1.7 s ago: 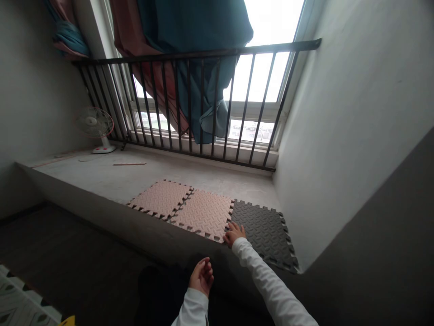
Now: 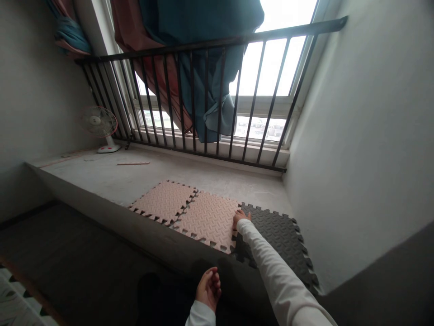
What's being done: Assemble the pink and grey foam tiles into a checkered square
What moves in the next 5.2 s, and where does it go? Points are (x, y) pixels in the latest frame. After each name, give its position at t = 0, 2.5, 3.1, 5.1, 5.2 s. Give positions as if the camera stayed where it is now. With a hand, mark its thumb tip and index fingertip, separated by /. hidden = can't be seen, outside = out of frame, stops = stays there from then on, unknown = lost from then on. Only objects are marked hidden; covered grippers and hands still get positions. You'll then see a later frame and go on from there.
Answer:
pink foam tile: (165, 200) (165, 197) (247, 205) (265, 194) (265, 195)

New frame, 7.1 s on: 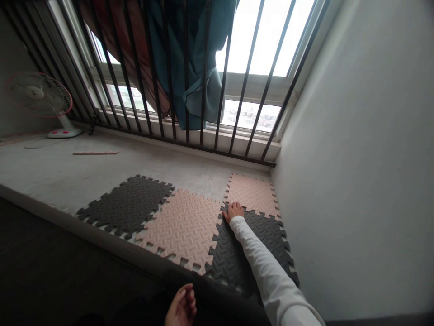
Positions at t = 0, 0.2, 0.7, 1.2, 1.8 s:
right hand: (223, 211)/(230, 204) (222, 211)/(228, 204) (237, 209)/(238, 205) (237, 205)/(242, 204) (238, 209)/(237, 209)

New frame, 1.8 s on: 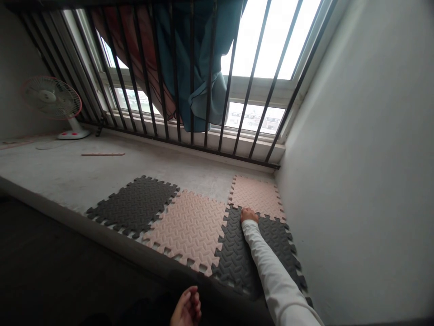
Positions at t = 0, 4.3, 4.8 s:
grey foam tile: (137, 204) (212, 178) (214, 180)
left hand: (192, 291)/(193, 287) (224, 194)/(223, 191) (230, 202)/(230, 196)
right hand: (243, 211)/(242, 211) (263, 225)/(274, 226) (264, 225)/(274, 227)

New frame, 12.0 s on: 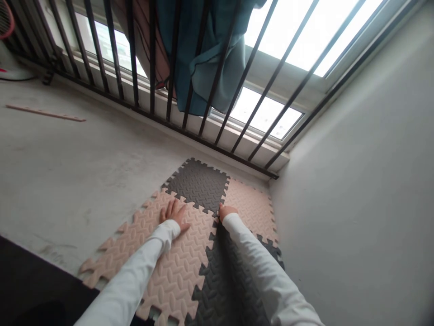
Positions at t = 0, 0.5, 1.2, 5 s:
pink foam tile: (163, 251) (163, 251) (163, 242) hidden
grey foam tile: (198, 184) (198, 184) (198, 184) (173, 198)
left hand: (188, 227)/(184, 208) outside/(178, 324) outside unknown
right hand: (220, 214)/(218, 206) (239, 273)/(233, 254) outside unknown

